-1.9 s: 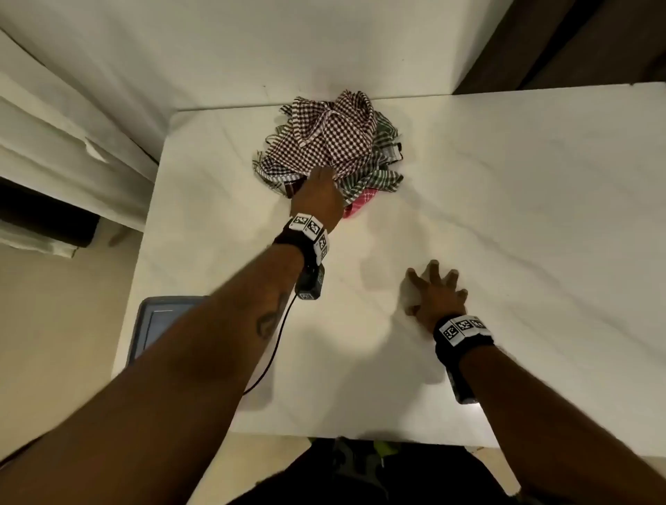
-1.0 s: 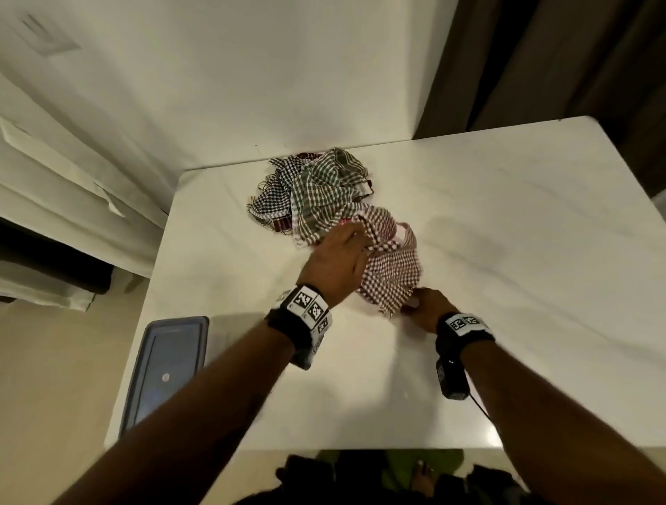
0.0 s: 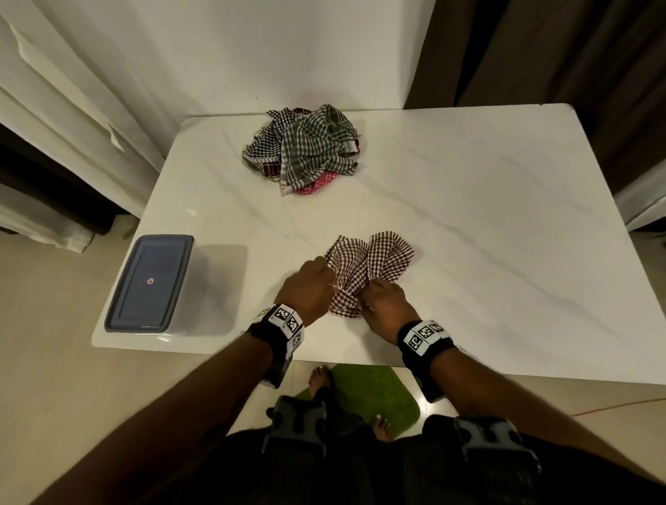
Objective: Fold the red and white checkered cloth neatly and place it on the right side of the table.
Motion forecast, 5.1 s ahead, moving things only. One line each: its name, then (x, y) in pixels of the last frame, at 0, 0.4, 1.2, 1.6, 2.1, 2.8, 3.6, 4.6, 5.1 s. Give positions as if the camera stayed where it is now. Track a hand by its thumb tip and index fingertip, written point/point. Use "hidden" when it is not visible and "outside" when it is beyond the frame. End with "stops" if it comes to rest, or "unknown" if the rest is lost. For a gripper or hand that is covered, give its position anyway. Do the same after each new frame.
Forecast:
red and white checkered cloth: (366, 269) (353, 282) (393, 234) (380, 266) (378, 267) (365, 311) (363, 276) (363, 268) (366, 270)
left hand: (331, 290)/(330, 284) (295, 229)/(289, 229) (279, 187)/(292, 174) (324, 340)/(329, 306) (325, 326)/(325, 325) (291, 350)/(286, 359) (311, 237)/(308, 241) (353, 258)/(352, 236) (357, 283)/(354, 257)
right hand: (365, 310)/(362, 306) (387, 255)/(392, 255) (381, 303)/(370, 288) (348, 334)/(339, 324) (410, 371)/(401, 333) (432, 379)/(429, 378) (429, 239)/(422, 239) (362, 266)/(373, 242) (362, 291)/(374, 267)

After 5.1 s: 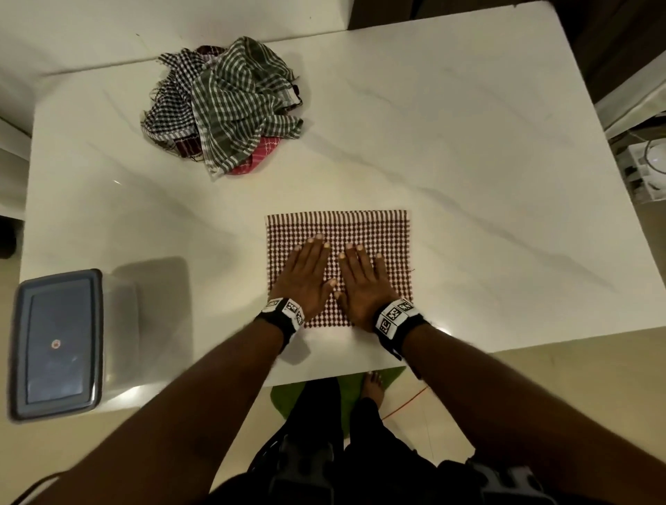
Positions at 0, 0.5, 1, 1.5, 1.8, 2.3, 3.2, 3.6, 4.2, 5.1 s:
red and white checkered cloth: (339, 266) (341, 268) (346, 306) (349, 316) (346, 302) (345, 299) (344, 300) (345, 290) (352, 310) (346, 297)
left hand: (330, 280)/(321, 247) (331, 315)/(319, 281) (316, 376)/(294, 331) (283, 360)/(281, 357) (278, 299)/(270, 305) (278, 296)/(262, 299) (298, 330)/(306, 300) (310, 331)/(320, 294) (329, 383)/(332, 352) (329, 319)/(320, 331)
right hand: (338, 290)/(347, 256) (347, 323)/(356, 283) (406, 376)/(401, 325) (432, 330)/(422, 331) (414, 278)/(419, 287) (411, 275)/(419, 275) (401, 314)/(399, 276) (394, 359)/(382, 332) (395, 374)/(371, 351) (378, 310)/(384, 309)

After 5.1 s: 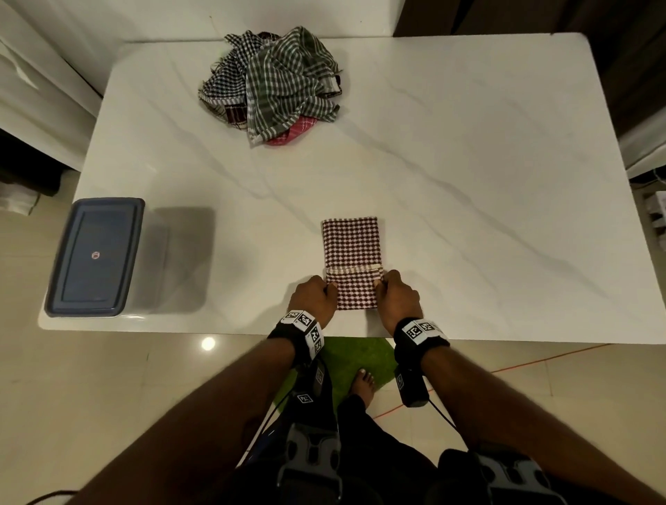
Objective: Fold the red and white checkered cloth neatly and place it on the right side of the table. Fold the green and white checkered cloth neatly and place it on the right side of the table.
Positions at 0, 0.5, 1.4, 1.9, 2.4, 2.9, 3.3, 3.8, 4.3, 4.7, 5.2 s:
red and white checkered cloth: (353, 264) (352, 261) (358, 286) (357, 269) (359, 265) (357, 270) (424, 284) (556, 312) (573, 312) stops
left hand: (334, 281)/(324, 292) (343, 312)/(340, 279) (336, 327)/(341, 304) (338, 260)/(327, 266) (343, 278)/(347, 250) (305, 285)/(319, 257) (331, 287)/(335, 262) (415, 291)/(417, 259) (397, 294)/(410, 271) (314, 244)/(316, 229) (267, 134)/(268, 115)
right hand: (380, 280)/(386, 282) (355, 321)/(365, 276) (381, 321)/(373, 300) (381, 260)/(386, 269) (350, 284)/(360, 253) (360, 297)/(346, 269) (399, 302)/(409, 280) (532, 324)/(536, 305) (482, 306)/(489, 281) (366, 238)/(365, 210) (345, 231)/(342, 189)

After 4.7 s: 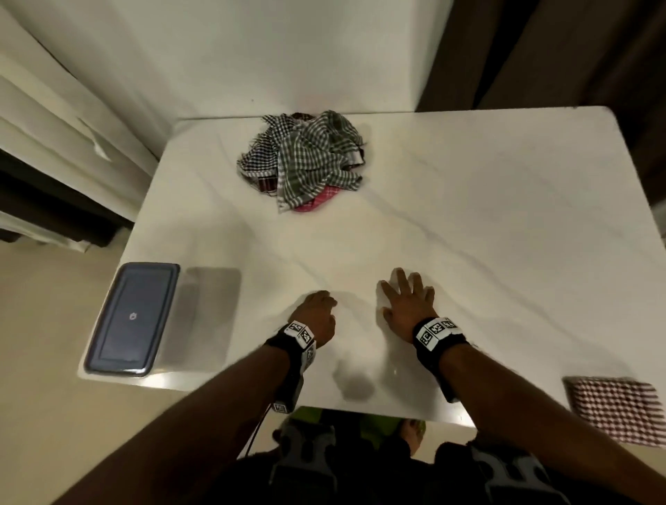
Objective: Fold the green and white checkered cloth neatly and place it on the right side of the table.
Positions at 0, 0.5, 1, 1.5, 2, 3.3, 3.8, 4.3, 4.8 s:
green and white checkered cloth: (316, 156) (316, 156) (320, 138) (363, 196) (376, 233) (368, 326) (365, 327) (371, 303) (368, 296)
left hand: (332, 313)/(334, 297) (294, 205)/(296, 187) (303, 155)/(317, 146) (342, 103)/(356, 111) (217, 137)/(226, 147) (242, 393)/(249, 399) (277, 292)/(280, 291) (299, 247)/(303, 248) (299, 235)/(298, 235)
right hand: (384, 309)/(384, 280) (364, 299)/(362, 257) (362, 297)/(365, 259) (376, 173)/(376, 176) (490, 215)/(484, 218) (466, 395)/(461, 405) (456, 304)/(452, 305) (439, 245)/(440, 247) (439, 235)/(440, 240)

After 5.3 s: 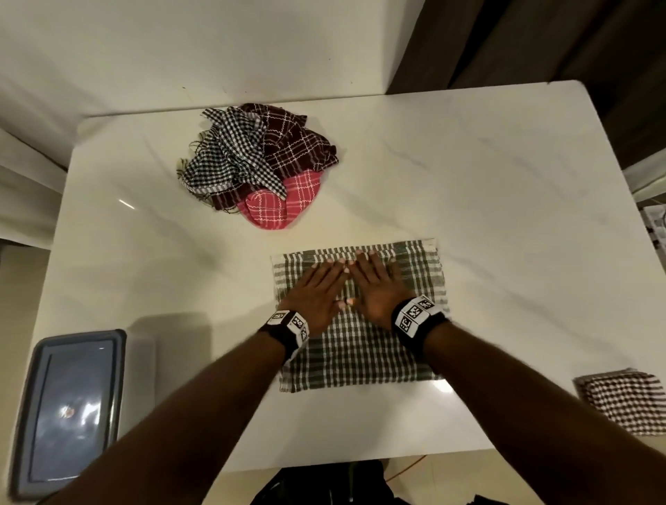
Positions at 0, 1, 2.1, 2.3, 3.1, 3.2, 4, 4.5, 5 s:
green and white checkered cloth: (359, 315) (359, 322) (370, 334) (370, 338) (375, 402) (376, 401) (364, 366) (368, 366) (367, 361)
left hand: (343, 301)/(343, 270) (327, 362)/(306, 322) (353, 385)/(337, 347) (328, 403)/(303, 365) (280, 479)/(285, 460) (278, 464)/(281, 458) (279, 360)/(264, 363) (285, 354)/(264, 353) (344, 378)/(332, 340)
right hand: (353, 293)/(355, 259) (398, 345)/(410, 304) (376, 393)/(386, 351) (422, 396)/(440, 351) (487, 446)/(469, 433) (484, 429)/(474, 426) (448, 328)/(451, 329) (447, 341)/(458, 320) (379, 373)/(384, 328)

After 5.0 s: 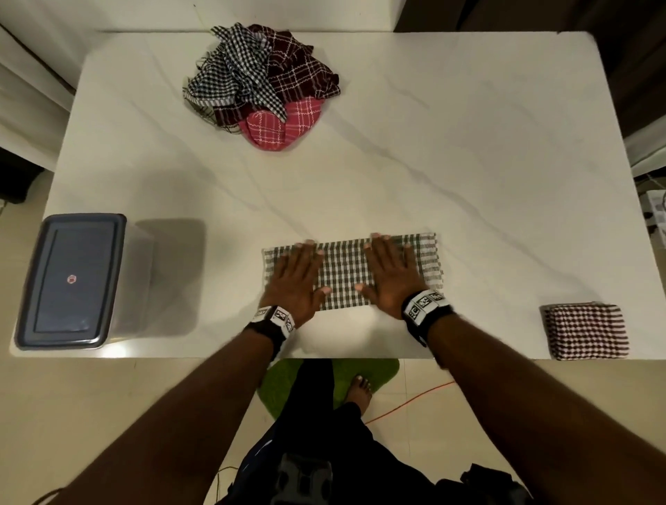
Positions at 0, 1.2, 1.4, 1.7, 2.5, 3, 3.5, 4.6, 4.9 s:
green and white checkered cloth: (349, 274) (354, 272) (357, 267) (353, 274) (358, 294) (359, 287) (358, 274) (354, 282) (354, 308)
left hand: (326, 286)/(317, 253) (323, 320)/(331, 291) (328, 306)/(339, 284) (292, 308)/(304, 269) (329, 372)/(334, 348) (330, 361)/(334, 340) (329, 316)/(326, 323) (347, 365)/(338, 314) (320, 374)/(339, 342)
right hand: (358, 284)/(368, 246) (414, 275)/(413, 247) (424, 295)/(426, 266) (391, 371)/(385, 336) (400, 370)/(383, 343) (398, 346)/(386, 332) (386, 318)/(387, 318) (369, 369)/(375, 310) (404, 372)/(374, 344)

